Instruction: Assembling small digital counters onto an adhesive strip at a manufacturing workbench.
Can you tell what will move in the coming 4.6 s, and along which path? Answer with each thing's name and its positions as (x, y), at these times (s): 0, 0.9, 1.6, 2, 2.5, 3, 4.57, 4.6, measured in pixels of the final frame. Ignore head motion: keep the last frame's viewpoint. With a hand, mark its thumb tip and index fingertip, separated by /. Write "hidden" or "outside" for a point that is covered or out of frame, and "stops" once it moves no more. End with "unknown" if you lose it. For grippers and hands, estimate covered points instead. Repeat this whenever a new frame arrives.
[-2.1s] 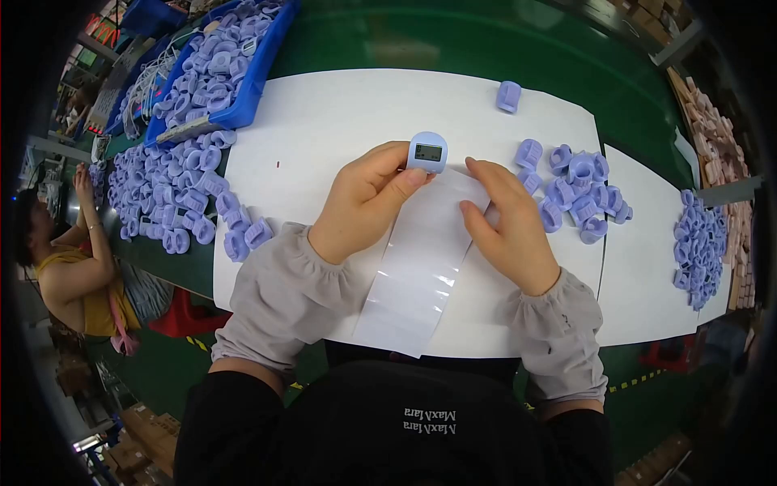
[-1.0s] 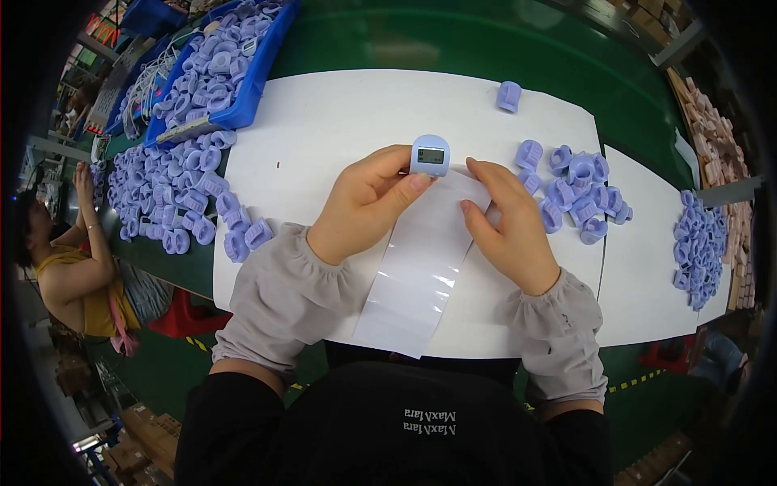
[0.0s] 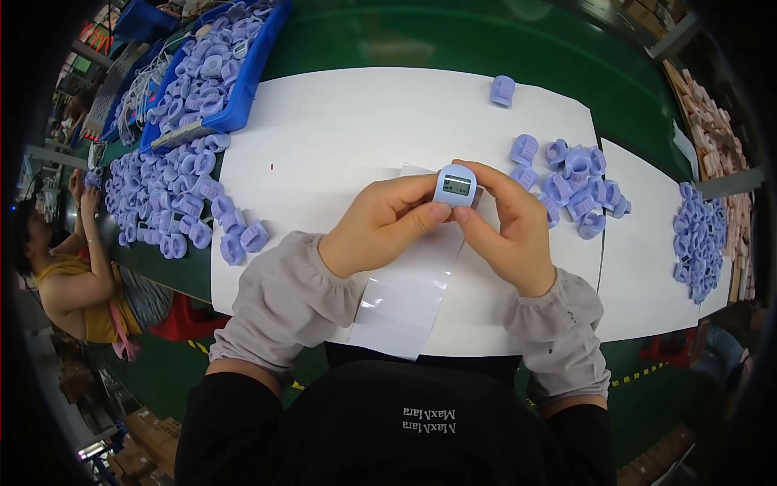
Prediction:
glossy white adhesive film strip: (410, 267) (410, 267) (410, 267) (412, 250) (410, 250) (417, 265) (402, 270) (402, 270)
lavender digital ring counter: (455, 186) (457, 186) (442, 167) (396, 132) (394, 133) (398, 138) (451, 183) (451, 184)
left hand: (441, 212)/(460, 190) (447, 213)/(464, 189) (428, 191)/(442, 168) (419, 166)/(403, 136) (424, 181)/(397, 126) (428, 183)/(400, 133) (443, 204)/(444, 180) (444, 206)/(445, 182)
right hand: (458, 215)/(456, 165) (462, 218)/(458, 168) (477, 196)/(478, 146) (461, 195)/(461, 167) (466, 195)/(461, 174) (463, 201)/(460, 189) (471, 203)/(472, 197) (469, 204)/(470, 198)

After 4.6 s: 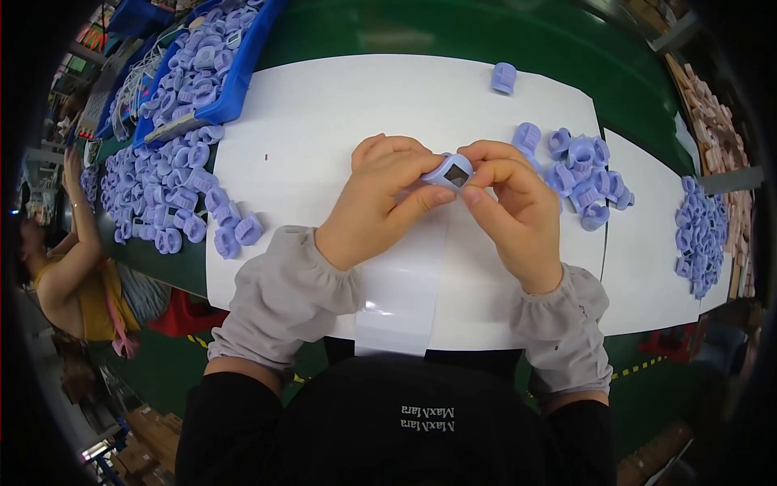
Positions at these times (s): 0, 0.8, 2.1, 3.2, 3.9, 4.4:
glossy white adhesive film strip: (403, 265) (403, 265) (403, 265) (403, 265) (403, 265) (404, 246)
lavender digital ring counter: (248, 230) (248, 230) (251, 216) (449, 170) (440, 166) (376, 112)
left hand: (444, 196)/(445, 171) (448, 203)/(452, 177) (258, 219)/(247, 209) (443, 198)/(460, 176) (434, 190)/(455, 172) (411, 148)/(394, 114)
right hand: (470, 194)/(472, 187) (471, 190)/(469, 185) (509, 172)/(510, 144) (460, 197)/(455, 146) (467, 193)/(458, 139) (452, 182)/(451, 152)

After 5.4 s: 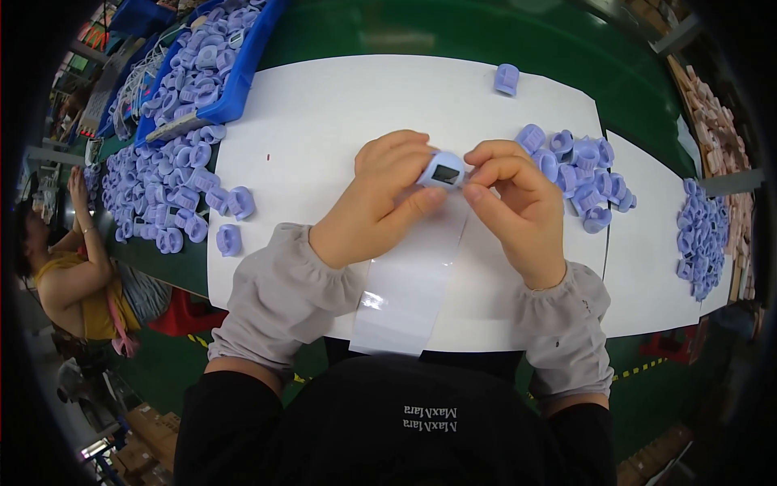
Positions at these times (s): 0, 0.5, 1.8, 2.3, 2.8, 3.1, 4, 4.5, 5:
lavender digital ring counter: (444, 171) (446, 181) (462, 188) hidden hidden hidden hidden hidden hidden
lavender digital ring counter: (240, 202) (240, 202) (240, 202) (242, 202) (320, 136) (381, 117) (433, 150) (422, 143) (392, 125)
left hand: (436, 197)/(440, 170) (442, 209)/(448, 188) (435, 201)/(431, 171) (230, 207)/(217, 211) (310, 143)/(312, 138) (355, 103)/(374, 123) (420, 168)/(437, 154) (411, 164)/(428, 147) (407, 153)/(403, 131)
right hand: (467, 195)/(473, 184) (460, 201)/(465, 192) (483, 178)/(471, 157) outside/(637, 483) unknown

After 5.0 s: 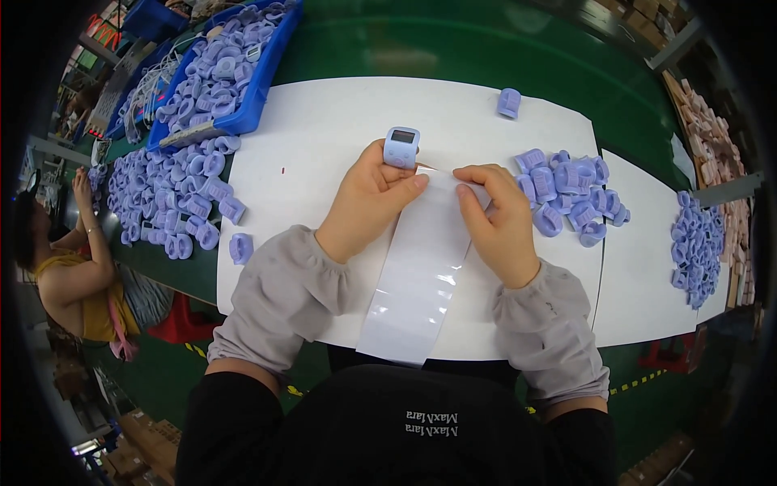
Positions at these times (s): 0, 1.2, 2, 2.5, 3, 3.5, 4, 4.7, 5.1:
lavender digital ring counter: (402, 146) (444, 187) (445, 188) (446, 188) (458, 197) hidden hidden hidden hidden
lavender digital ring counter: (232, 208) (232, 208) (232, 208) (232, 208) (232, 208) (230, 211) (447, 185) (453, 182) (459, 189)
left hand: (416, 173)/(412, 152) (432, 211)/(439, 186) unknown
right hand: (462, 191)/(459, 174) (454, 210)/(460, 205) unknown

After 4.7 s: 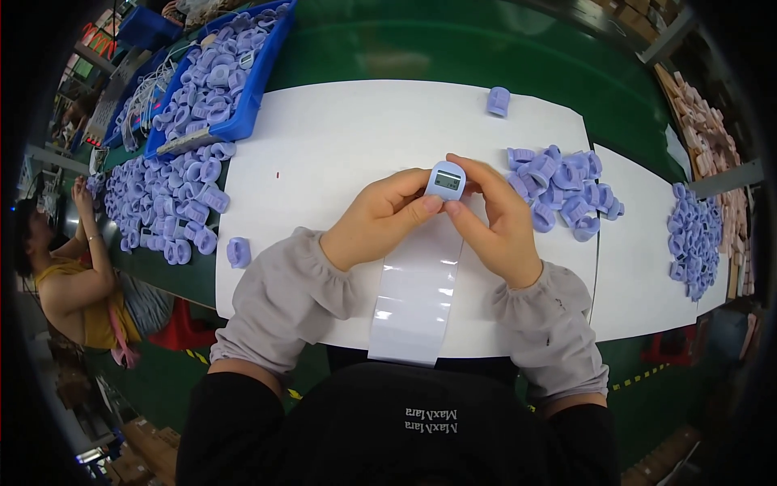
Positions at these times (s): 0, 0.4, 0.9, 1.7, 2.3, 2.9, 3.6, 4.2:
lavender digital ring counter: (446, 181) (452, 188) (451, 187) (462, 188) (448, 192) (449, 191) stops
left hand: (436, 202)/(452, 184) (438, 210)/(454, 192) (439, 210)/(456, 190) (450, 211)/(467, 195) (436, 213)/(454, 190) (438, 213)/(458, 187) (440, 210)/(458, 187) (435, 202)/(458, 194)
right hand: (452, 207)/(452, 158) (456, 212)/(454, 171) (457, 212)/(453, 173) (466, 209)/(465, 174) (455, 211)/(453, 174) (453, 216)/(452, 175) (454, 215)/(452, 171) (460, 213)/(454, 167)

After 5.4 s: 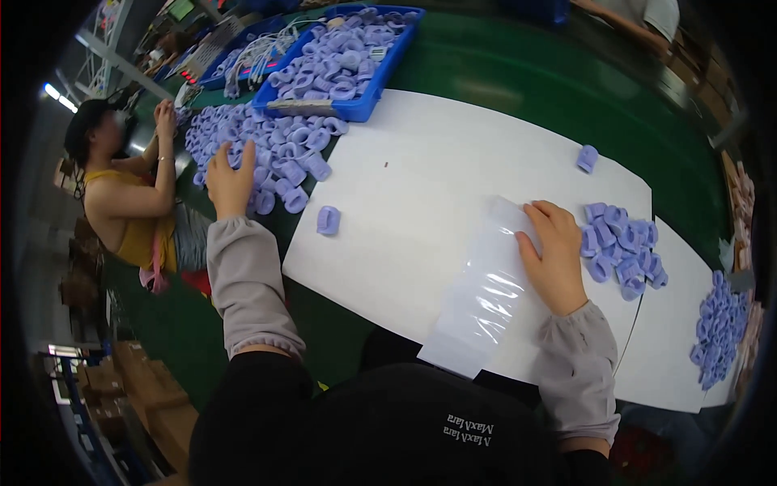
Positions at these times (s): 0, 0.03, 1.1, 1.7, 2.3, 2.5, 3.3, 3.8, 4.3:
glossy white adhesive film strip: (494, 287) (493, 286) (499, 288) (507, 293) (497, 294) (502, 295) (502, 288) (495, 282) (513, 281)
lavender digital ring counter: hidden hidden (441, 208) (441, 208) (441, 208) (441, 208) (441, 208) (462, 176) (476, 159)
lavender digital ring counter: (328, 220) (328, 220) (328, 220) (328, 220) (328, 220) (328, 220) (382, 202) hidden hidden
heap of lavender ring counters: (282, 156) (279, 158) (338, 161) (339, 176) (341, 176) (352, 170) (356, 157) stops
left hand: (250, 148)/(234, 146) (245, 158)/(226, 158) (266, 125)/(262, 111) (312, 138)/(314, 132) (235, 121)/(255, 126) (259, 108)/(285, 119) (397, 211)/(358, 149) (466, 202)/(461, 180) (489, 172)/(487, 169)
right hand: (524, 238)/(527, 210) (524, 238)/(526, 210) (527, 241)/(528, 212) (532, 246)/(532, 217) (530, 242)/(528, 223) (530, 244)/(529, 227) (528, 222)/(523, 203) (529, 224)/(527, 205) (544, 223)/(548, 209)

